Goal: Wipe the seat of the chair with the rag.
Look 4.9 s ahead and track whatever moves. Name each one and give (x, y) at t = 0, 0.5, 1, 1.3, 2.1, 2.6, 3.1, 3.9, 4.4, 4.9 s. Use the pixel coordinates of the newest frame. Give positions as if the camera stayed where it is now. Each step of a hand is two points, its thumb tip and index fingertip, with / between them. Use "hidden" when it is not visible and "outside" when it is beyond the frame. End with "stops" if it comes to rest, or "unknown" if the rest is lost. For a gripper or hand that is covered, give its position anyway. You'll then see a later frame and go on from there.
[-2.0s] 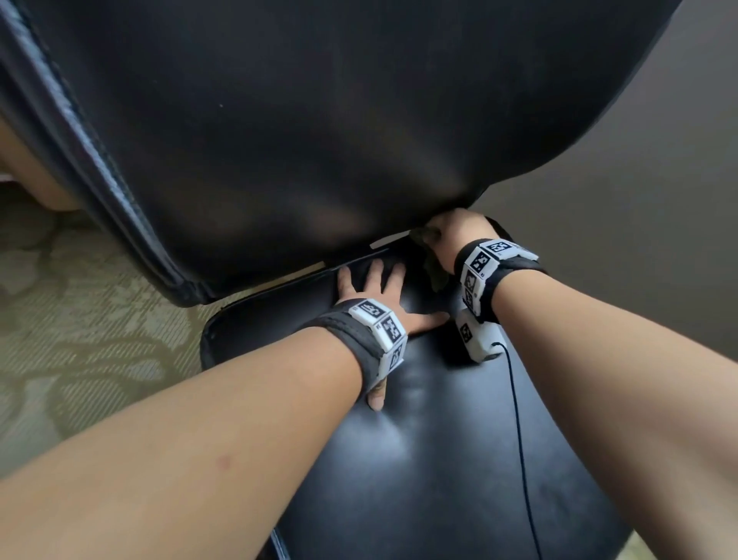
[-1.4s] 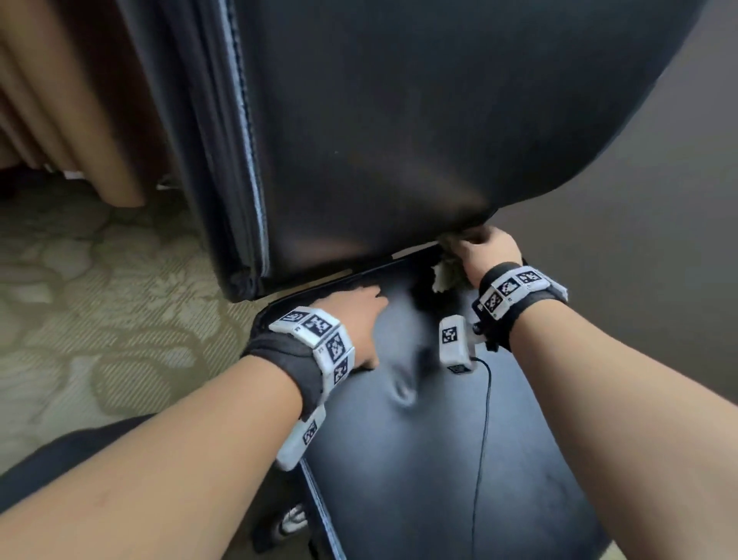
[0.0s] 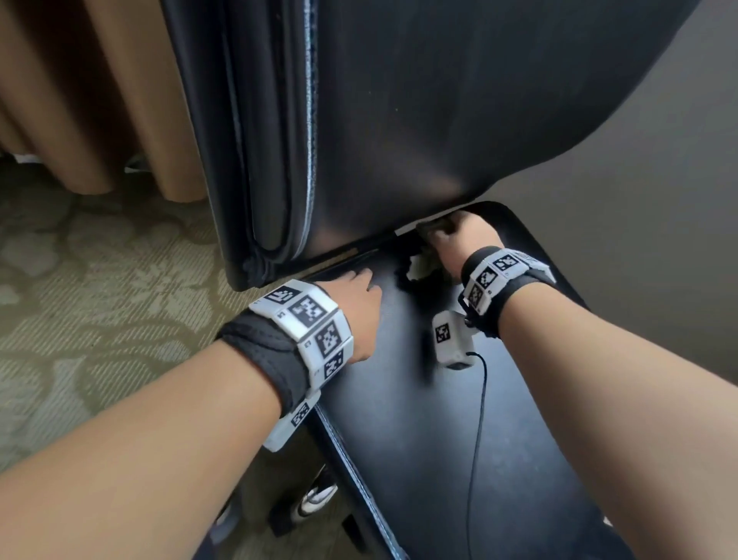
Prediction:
green rag: (424, 252) (410, 241) (364, 259) (364, 259) (379, 266) (343, 268) (362, 269) (330, 284) (299, 301) (307, 291)
black leather office chair: (415, 312) (412, 310) (413, 311) (405, 316) (417, 305) (433, 287) (433, 287) (424, 289) (416, 285) (413, 305)
left hand: (358, 324)/(371, 288) (342, 333)/(361, 291) (345, 338)/(363, 289) (342, 342)/(362, 289) (298, 372)/(322, 314) (306, 380)/(325, 309) (284, 377)/(300, 328) (300, 398)/(307, 332) (308, 401)/(301, 353) (289, 426)/(268, 356)
right hand: (424, 233)/(433, 232) (410, 250)/(415, 239) (361, 252)/(376, 268) (362, 256)/(374, 270) (379, 271)/(369, 252) (346, 283)/(327, 267) (369, 278)/(353, 258) (343, 290)/(315, 277) (319, 293)/(284, 287) (316, 308)/(288, 282)

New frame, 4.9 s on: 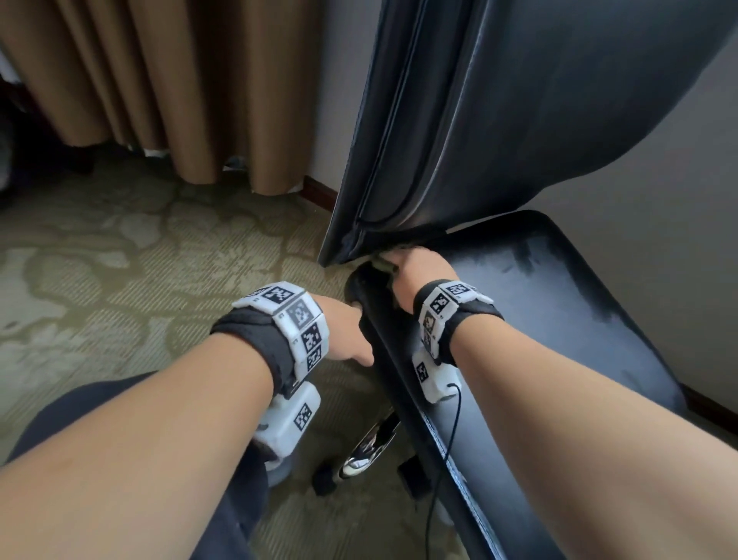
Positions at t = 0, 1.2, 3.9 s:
green rag: (385, 262) (517, 338) (418, 479)
black leather office chair: (479, 271) (490, 284) (489, 352)
left hand: (375, 353)/(353, 307) (468, 380)/(442, 324) (368, 438)/(365, 409)
right hand: (393, 275)/(370, 254) (536, 362)/(522, 337) (427, 506)/(429, 443)

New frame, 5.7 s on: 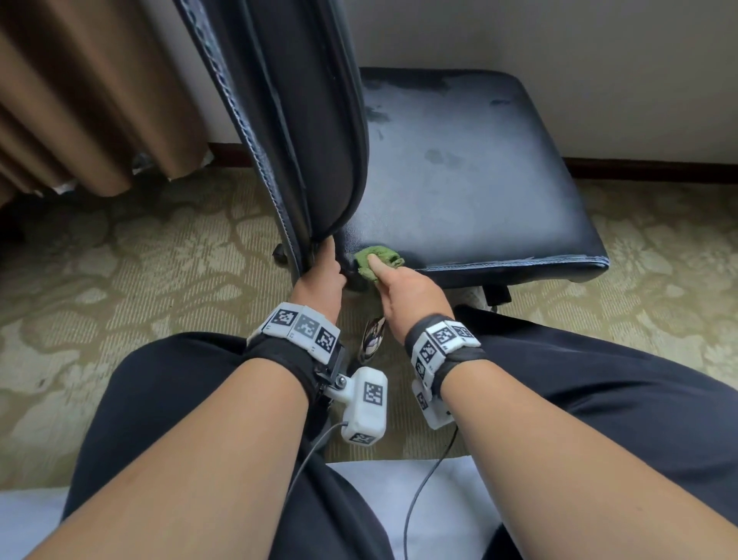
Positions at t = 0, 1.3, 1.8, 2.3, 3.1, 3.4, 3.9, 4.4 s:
green rag: (374, 261) (444, 272) (432, 270) (441, 269) (487, 266) (498, 265) (476, 263) (412, 258)
black leather office chair: (398, 173) (401, 174) (396, 170) (387, 171) (392, 171) (389, 172) (383, 170) (378, 167)
left hand: (332, 229)/(344, 258) (356, 217)/(360, 250) (359, 211)/(340, 242) (378, 230)/(367, 257) (448, 239)/(427, 271) (438, 235)/(426, 273) (415, 225)/(405, 261) (377, 215)/(399, 265)
right hand: (383, 284)/(369, 255) (452, 277)/(446, 250) (441, 284)/(430, 254) (447, 283)/(438, 253) (489, 285)/(479, 255) (493, 283)/(488, 253) (479, 283)/(469, 253) (408, 281)/(399, 255)

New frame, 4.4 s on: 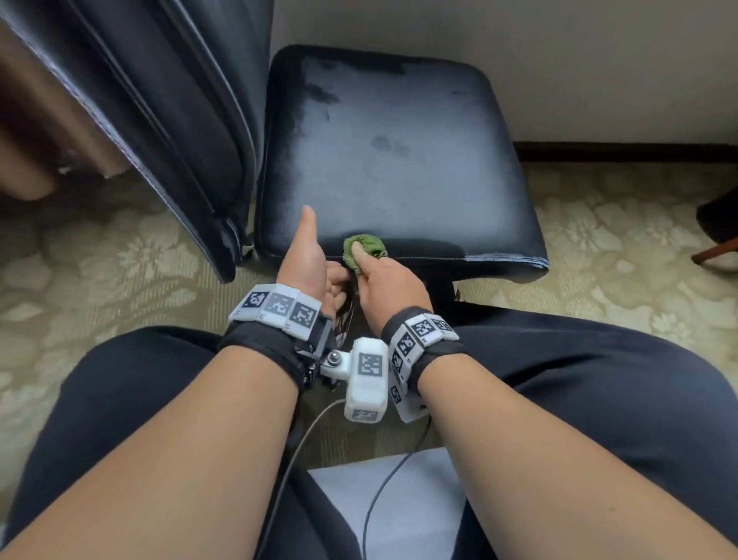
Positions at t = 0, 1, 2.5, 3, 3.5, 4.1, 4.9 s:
green rag: (362, 251) (500, 247) (514, 260) (527, 257) (538, 260) (538, 260) (527, 283)
black leather office chair: (317, 156) (341, 162) (398, 160) (383, 159) (377, 159) (377, 160) (395, 156)
left hand: (319, 208)/(350, 258) (403, 216)/(401, 274) (457, 238)/(443, 282) (450, 247)/(458, 283) (441, 240)/(439, 269) (427, 240)/(435, 269) (448, 237)/(443, 278)
right hand: (359, 275)/(349, 248) (503, 263)/(496, 238) (517, 272)/(510, 253) (530, 273)/(524, 252) (541, 271)/(541, 246) (546, 267)/(549, 247) (547, 287)/(548, 273)

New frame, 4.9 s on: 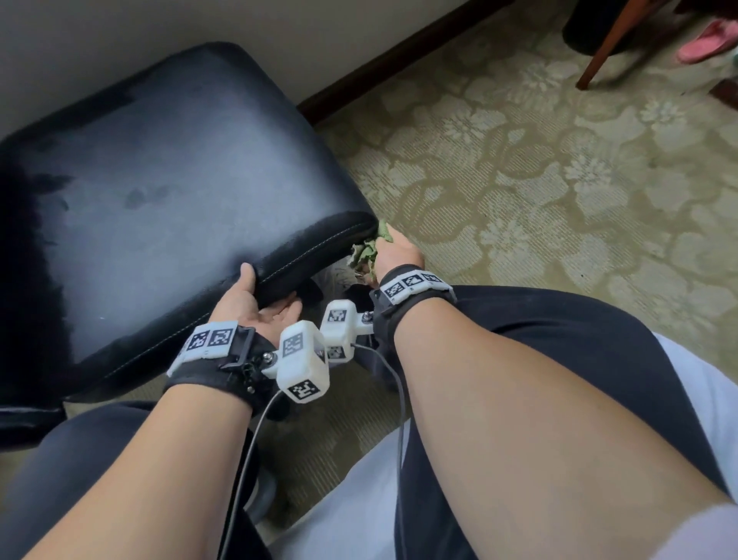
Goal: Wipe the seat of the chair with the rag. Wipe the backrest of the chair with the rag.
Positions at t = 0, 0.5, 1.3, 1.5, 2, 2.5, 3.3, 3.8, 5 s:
green rag: (369, 248) (357, 280) (363, 276) (361, 274) (356, 253) (241, 291) (107, 295) hidden hidden
black leather office chair: (115, 225) (108, 234) (95, 237) (90, 241) (80, 249) (33, 270) outside outside hidden
left hand: (256, 256)/(292, 290) (234, 279)/(259, 306) (228, 284)/(246, 308) (229, 285)/(242, 306) (177, 301)/(211, 325) (70, 325)/(175, 358) outside/(1, 372) unknown
right hand: (387, 243)/(387, 224) (370, 257)/(363, 262) (372, 270)/(363, 251) (368, 268)/(356, 256) (357, 278)/(351, 237) (244, 314)/(227, 273) (111, 289)/(69, 256) unknown

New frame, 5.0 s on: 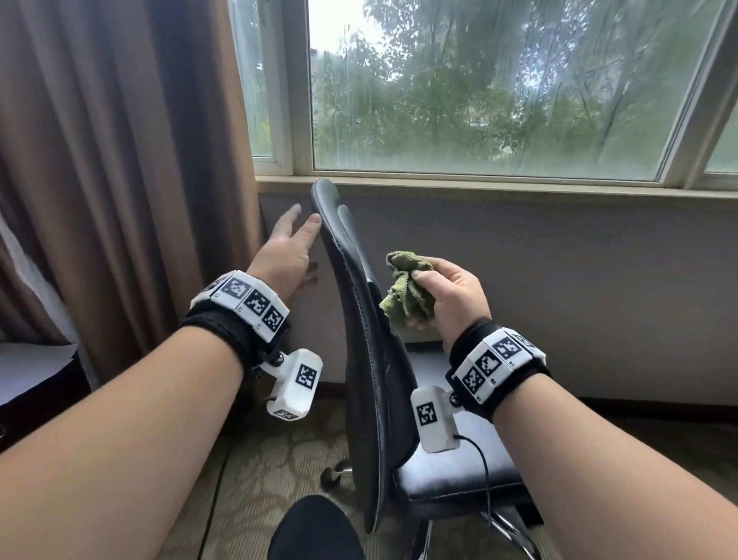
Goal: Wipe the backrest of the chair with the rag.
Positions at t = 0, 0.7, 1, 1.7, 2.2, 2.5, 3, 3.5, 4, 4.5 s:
green rag: (405, 289) (363, 284) (359, 272) (367, 275) (373, 285) (384, 333) (383, 346) (383, 341) (385, 357) (386, 380)
black leather office chair: (386, 375) (389, 387) (386, 389) (389, 390) (389, 392) (387, 402) (384, 408) stops
left hand: (315, 211)/(304, 205) (338, 254)/(369, 274) (346, 265)/(384, 279) (335, 256)/(364, 268) (347, 285)/(357, 273) (362, 325)/(356, 282) (342, 323)/(362, 295) (345, 313)/(369, 313) (352, 328)/(370, 335) (356, 363)/(371, 372)
right hand: (419, 276)/(401, 266) (389, 300)/(358, 291) (384, 289)/(353, 273) (381, 269)/(351, 235) (372, 294)/(361, 278) (389, 342)/(377, 326) (386, 351)/(378, 338) (388, 342)/(382, 330) (389, 357)/(382, 344) (393, 378)/(384, 366)

